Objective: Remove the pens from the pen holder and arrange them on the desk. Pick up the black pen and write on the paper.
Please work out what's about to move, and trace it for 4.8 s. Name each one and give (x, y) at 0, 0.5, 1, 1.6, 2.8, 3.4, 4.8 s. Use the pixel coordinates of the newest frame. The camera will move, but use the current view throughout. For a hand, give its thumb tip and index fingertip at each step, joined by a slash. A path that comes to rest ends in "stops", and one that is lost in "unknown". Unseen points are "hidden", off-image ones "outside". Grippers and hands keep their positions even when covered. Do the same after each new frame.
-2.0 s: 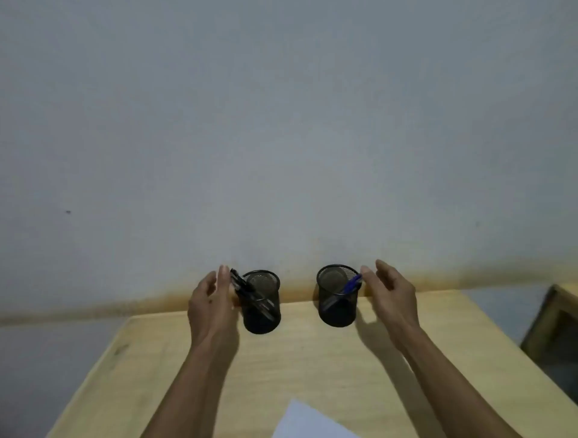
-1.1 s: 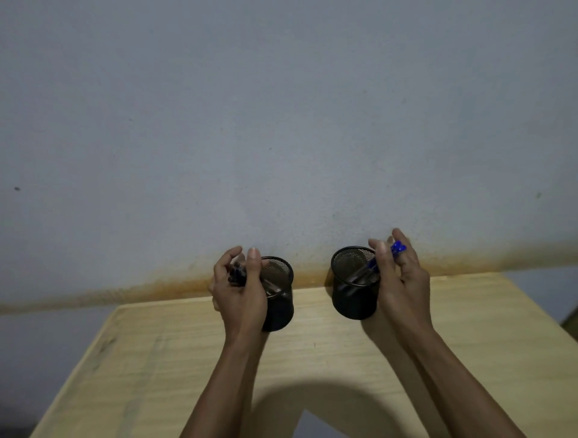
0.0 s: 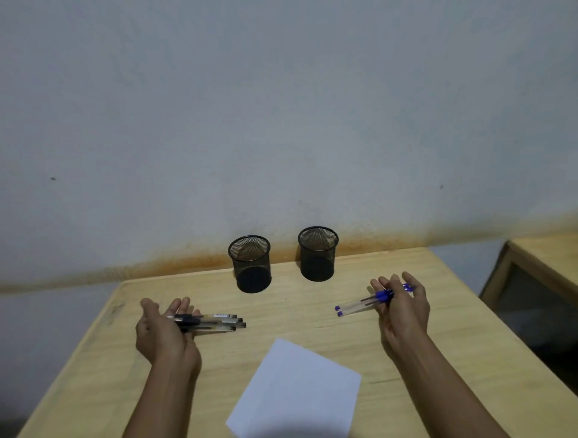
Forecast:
bunch of black pens: (201, 321) (207, 332) (210, 339) (191, 349) stops
pair of blue pens: (375, 300) (366, 311) (366, 314) (373, 313) stops
black gel pen: hidden hidden (205, 315) (199, 317) (284, 313) (311, 316) (273, 389)
left hand: (148, 303)/(161, 305) (160, 306)/(180, 324) (167, 315)/(178, 322) (157, 347)/(152, 342) (246, 333)/(250, 326) (164, 380)/(162, 381) outside/(252, 373)
right hand: (392, 279)/(397, 273) (392, 283)/(388, 283) (385, 290)/(389, 284) (224, 302)/(227, 294) (277, 309)/(273, 315) (304, 309)/(298, 317) (238, 418)/(243, 410)

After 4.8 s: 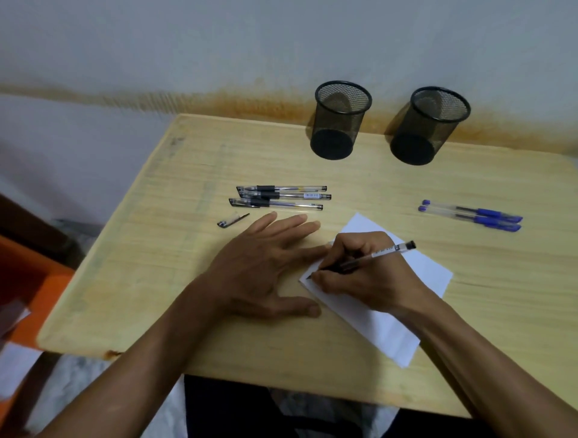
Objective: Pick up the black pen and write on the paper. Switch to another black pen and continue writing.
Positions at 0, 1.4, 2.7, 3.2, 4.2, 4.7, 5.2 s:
black gel pen: (363, 260) (364, 260) (371, 258) (390, 246) (438, 254) (480, 216) (480, 213)
clear pen cap with black clip: (232, 220) (232, 220) (232, 220) (232, 220) (241, 218) (333, 203) (365, 217)
left hand: (319, 306)/(332, 239) (320, 307)/(329, 241) (320, 305)/(329, 241) (320, 306)/(329, 242) (243, 215)/(241, 213) (333, 204)/(334, 199) (363, 216)/(371, 207)
right hand: (315, 276)/(323, 270) (321, 275)/(328, 273) (325, 269)/(337, 270) (335, 253)/(350, 260) (376, 256)/(383, 247) (431, 204)/(428, 204) (428, 196)/(432, 201)

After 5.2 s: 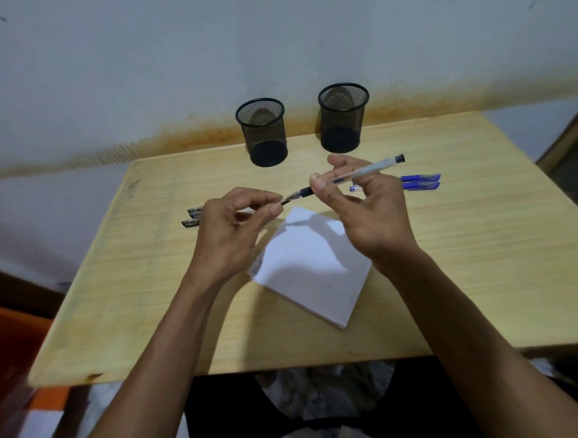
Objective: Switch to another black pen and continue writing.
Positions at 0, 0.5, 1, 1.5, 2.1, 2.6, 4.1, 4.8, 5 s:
black gel pen: (344, 179) (326, 188) (297, 207) (308, 190) (303, 188) stops
black gel pen: (191, 223) (191, 223) (191, 223) (191, 223) (191, 223) (224, 183) (302, 191) (300, 225) (290, 224)
left hand: (278, 206)/(279, 196) (280, 208)/(282, 195) (265, 195)/(264, 184) (229, 228)/(186, 219) (227, 229)/(180, 223) (227, 228)/(181, 227) (204, 230)/(201, 231) (268, 279)/(259, 251) (268, 281)/(263, 252)
right hand: (313, 176)/(317, 179) (292, 191)/(296, 193) (293, 207)/(294, 204) (314, 190)/(314, 190) (240, 212)/(247, 207) (271, 187)/(274, 190) (294, 195)/(293, 198) (278, 251)/(277, 243) (272, 252)/(273, 245)

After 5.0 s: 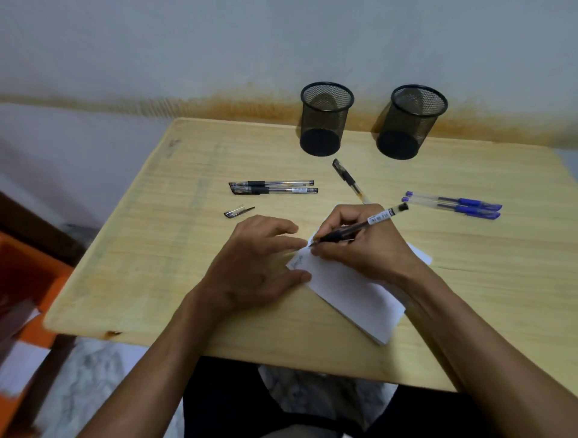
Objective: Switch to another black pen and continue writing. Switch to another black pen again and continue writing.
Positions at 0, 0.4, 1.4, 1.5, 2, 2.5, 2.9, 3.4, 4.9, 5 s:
black gel pen: (359, 226) (353, 235) (350, 230) (354, 230) (355, 229) (377, 209) (421, 222) (429, 222) (414, 225) (407, 219)
clear pen cap with black clip: (238, 212) (238, 212) (238, 212) (238, 212) (238, 212) (238, 212) (240, 212) (272, 200) hidden hidden
left hand: (307, 276)/(304, 245) (307, 274)/(301, 245) (307, 273)/(301, 244) (307, 274)/(301, 244) (309, 274)/(301, 244) (298, 245)/(286, 228) (246, 210)/(239, 206) (275, 200)/(276, 194) (345, 204)/(347, 197) (346, 188)/(341, 177)
right hand: (317, 247)/(321, 240) (310, 252)/(321, 250) (310, 245)/(324, 246) (314, 248)/(328, 248) (317, 246)/(332, 247) (331, 221)/(339, 216) (358, 222)/(368, 215) (363, 221)/(369, 211) (384, 228)/(384, 223) (381, 222)/(383, 223)

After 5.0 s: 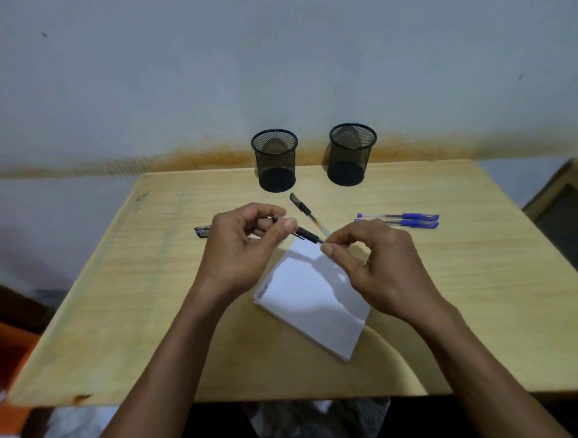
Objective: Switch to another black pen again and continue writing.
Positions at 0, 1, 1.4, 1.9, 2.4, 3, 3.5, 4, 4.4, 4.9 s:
black gel pen: (325, 244) (319, 210) stops
black gel pen: (240, 229) (240, 229) (238, 229) (261, 232) (315, 212) (339, 224) (344, 246) (322, 247) (326, 256) (324, 257)
left hand: (290, 221)/(285, 212) (234, 247)/(189, 237) (233, 246)/(189, 237) (226, 245)/(223, 232) (265, 243)/(268, 235) (220, 251)/(217, 258) (284, 288)/(273, 266) (285, 295)/(274, 270) stops
right hand: (326, 246)/(328, 247) (309, 202)/(316, 207) (257, 220)/(262, 216) (277, 221)/(284, 225) (305, 210)/(300, 216) (325, 216)/(316, 228) (307, 261)/(310, 256) (290, 273)/(292, 266) (286, 271)/(294, 269) (287, 270)/(298, 270)

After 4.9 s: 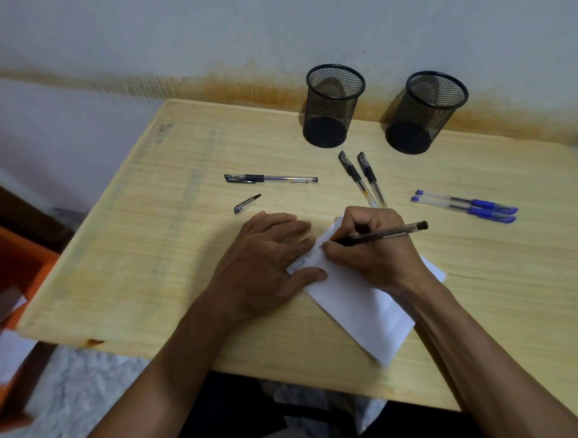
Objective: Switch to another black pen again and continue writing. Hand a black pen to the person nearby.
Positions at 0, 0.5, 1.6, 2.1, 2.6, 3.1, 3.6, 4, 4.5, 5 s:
black gel pen: (374, 236) (376, 234) (395, 228) (386, 228) (390, 212) (432, 205) (424, 206) (437, 233) (407, 225) (447, 223)
clear pen cap with black clip: (247, 203) (247, 203) (247, 203) (249, 201) (313, 185) (332, 204) hidden hidden hidden hidden
left hand: (322, 270)/(310, 240) (322, 270)/(310, 241) (324, 270)/(304, 232) (245, 209)/(242, 211) (310, 192)/(312, 186) (322, 213)/(333, 199) (337, 219)/(342, 204) (354, 227)/(365, 216) (343, 204)/(352, 204) (405, 199)/(422, 188)
right hand: (329, 244)/(343, 245) (328, 245)/(343, 246) (344, 228)/(354, 230) (339, 228)/(354, 227) (353, 214)/(362, 207) (387, 202)/(390, 195) (393, 202)/(393, 194) (398, 231)/(404, 222) (403, 225)/(404, 220) (415, 220)/(422, 202)

